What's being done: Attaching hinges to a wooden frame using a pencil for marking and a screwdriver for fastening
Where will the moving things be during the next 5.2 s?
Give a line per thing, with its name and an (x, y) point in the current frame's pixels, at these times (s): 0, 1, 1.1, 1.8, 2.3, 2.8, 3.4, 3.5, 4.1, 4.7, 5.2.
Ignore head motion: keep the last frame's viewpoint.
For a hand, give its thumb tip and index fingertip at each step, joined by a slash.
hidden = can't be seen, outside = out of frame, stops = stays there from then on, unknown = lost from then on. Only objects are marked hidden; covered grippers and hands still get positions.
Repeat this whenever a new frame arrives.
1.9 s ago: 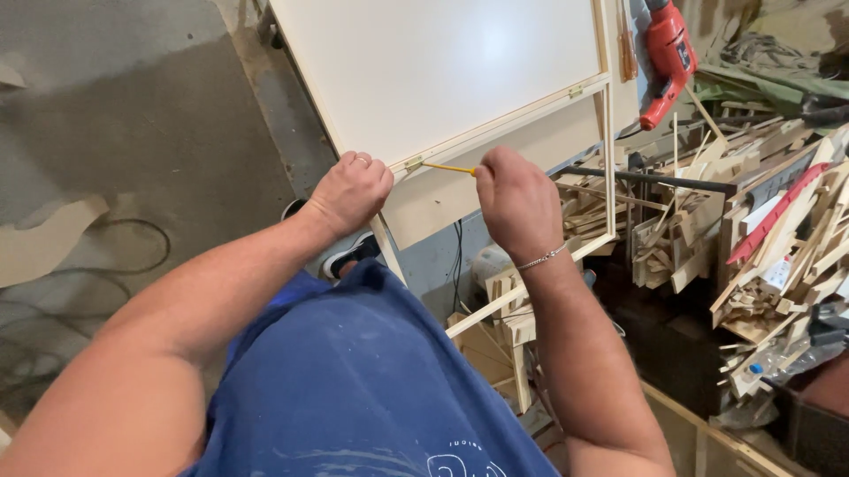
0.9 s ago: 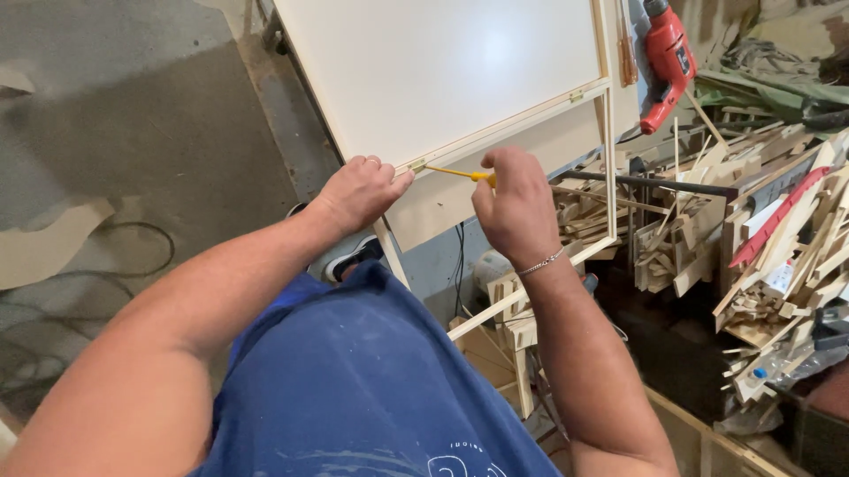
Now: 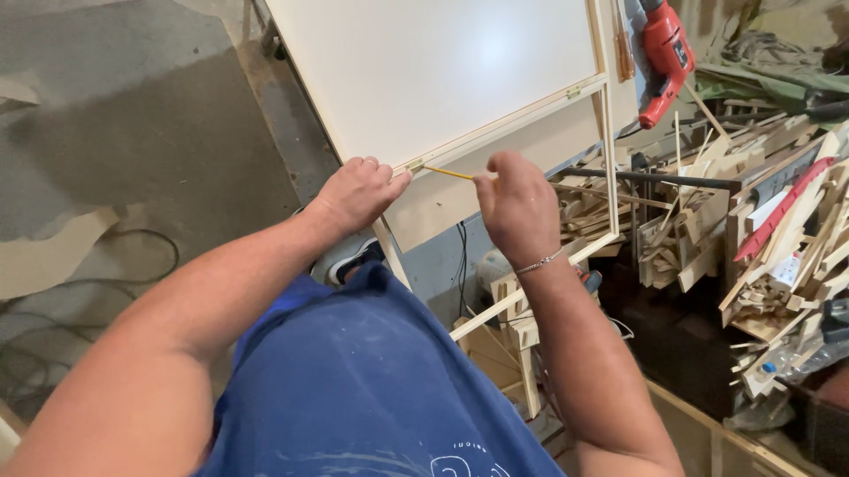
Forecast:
yellow screwdriver: (470, 176) (467, 177) (473, 173) (473, 175) (474, 178) (492, 192) (428, 157) (422, 158) (451, 168) (441, 186) (433, 193)
left hand: (391, 188)/(403, 177) (384, 191)/(390, 183) stops
right hand: (479, 175)/(495, 171) (475, 179)/(482, 176) (475, 179)/(488, 174) (482, 177)/(487, 169) (482, 183)/(489, 179) (513, 211)/(504, 195) (424, 173)/(430, 161) (419, 173)/(424, 165) (451, 182)/(455, 182) (444, 197)/(447, 193) (443, 205)/(447, 205)

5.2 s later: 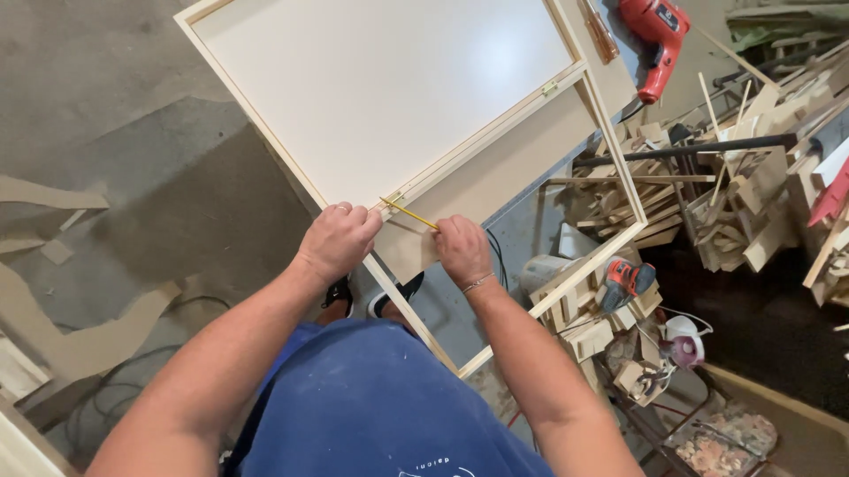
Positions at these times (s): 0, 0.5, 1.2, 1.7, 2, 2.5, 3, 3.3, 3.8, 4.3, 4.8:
yellow screwdriver: (424, 221) (457, 104) (463, 192) (445, 198) (436, 198) (432, 197) (430, 195) (427, 196) (396, 199) (411, 195) (415, 188)
right hand: (436, 230)/(441, 230) (460, 126)/(465, 133) (480, 207)/(481, 187) (458, 196)/(464, 191) (445, 191)/(449, 192) (439, 191)/(445, 190) (440, 188)/(446, 189) (434, 188)/(447, 190) (405, 203)/(419, 200) (428, 197)/(434, 192) (424, 188)/(423, 176)

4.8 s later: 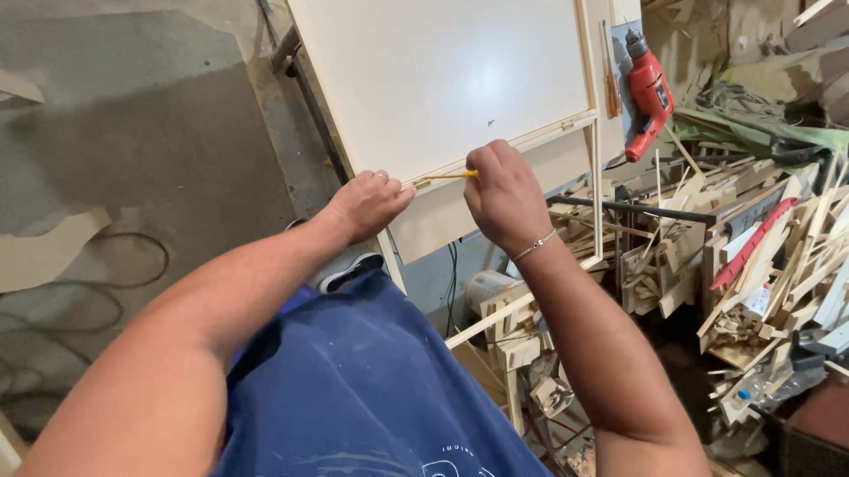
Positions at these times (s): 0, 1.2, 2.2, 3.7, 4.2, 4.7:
yellow screwdriver: (466, 174) hidden hidden (510, 197) (476, 189) (467, 188)
left hand: (398, 200)/(402, 195) (463, 184)/(453, 177) (453, 175)/(450, 169) (432, 163)/(412, 160) (404, 165)/(404, 164) (404, 183)/(403, 183)
right hand: (474, 176)/(476, 164) (475, 162)/(483, 169) (472, 165)/(482, 164) (529, 197)/(532, 198) (494, 187)/(493, 186) (485, 184)/(485, 184)

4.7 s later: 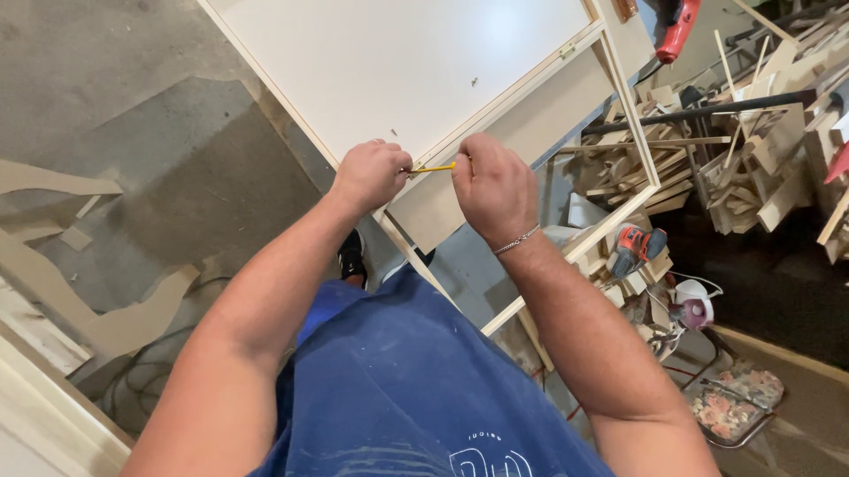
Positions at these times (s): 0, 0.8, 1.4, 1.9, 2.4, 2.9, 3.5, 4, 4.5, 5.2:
left hand: (402, 175)/(402, 174) (416, 173)/(416, 173) (426, 169)/(416, 169) (433, 171)/(423, 167) (426, 178)/(423, 173) (420, 175)/(421, 170) (438, 166)/(430, 158) (433, 168)/(427, 163) (434, 172)/(426, 167) (429, 170)/(420, 169)
right hand: (462, 157)/(464, 156) (422, 171)/(424, 162) (416, 169)/(436, 163) (421, 163)/(434, 160) (422, 165)/(431, 161) (427, 167)/(433, 161) (436, 158)/(443, 153) stops

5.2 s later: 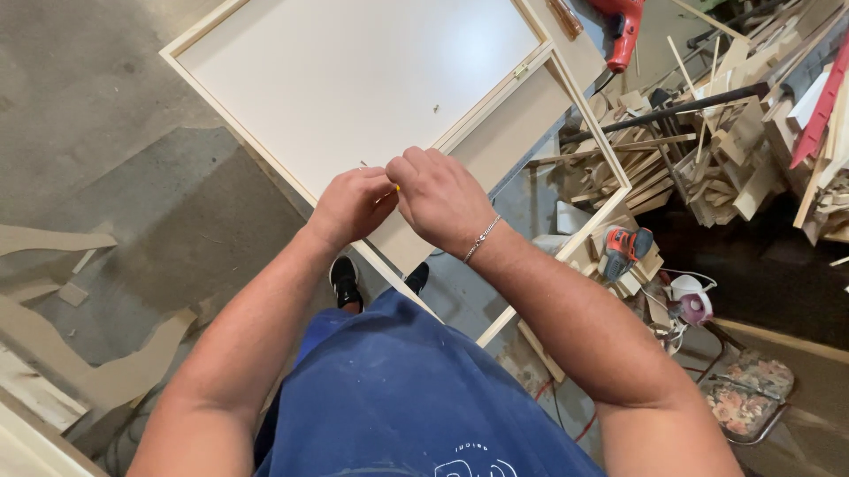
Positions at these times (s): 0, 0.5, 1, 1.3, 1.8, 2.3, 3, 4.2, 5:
yellow screwdriver: (398, 188) (393, 190) (404, 191) (454, 180) (439, 158) (388, 119) stops
light wooden open frame: (501, 205) (501, 205) (501, 205) (501, 205) (501, 205) (503, 197) (495, 185) (492, 185) (487, 184)
left hand: (398, 197)/(389, 197) (376, 205)/(379, 196) (382, 201)/(380, 202) (381, 198)/(377, 196) (373, 192)/(373, 186) (387, 203)/(380, 207) (381, 204)/(378, 202) (385, 208)/(377, 210) (386, 203)/(383, 201)
right hand: (396, 186)/(404, 182) (404, 187)/(406, 184) (417, 187)/(420, 183) (482, 179)/(480, 174) (459, 184)/(466, 177) (415, 144)/(418, 138) (393, 202)/(394, 197) (395, 202)/(397, 210) (396, 197)/(399, 208)

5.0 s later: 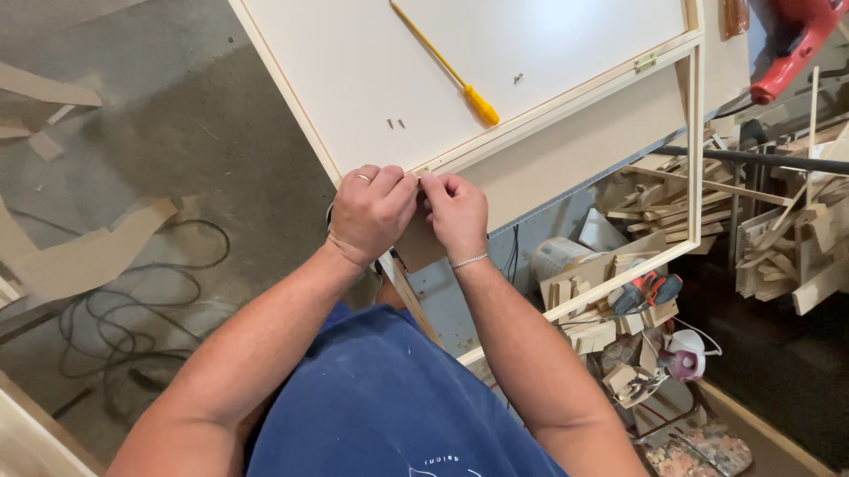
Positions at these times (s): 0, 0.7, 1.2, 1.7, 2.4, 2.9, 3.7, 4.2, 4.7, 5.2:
right hand: (427, 178)/(426, 193) (434, 187)/(431, 176) (431, 190)/(429, 179) (433, 190)/(430, 176) (433, 189)/(428, 176) (441, 187)/(435, 174) (433, 188)/(427, 175) (454, 177)/(441, 162) (434, 186)/(419, 175) (433, 186)/(420, 176)

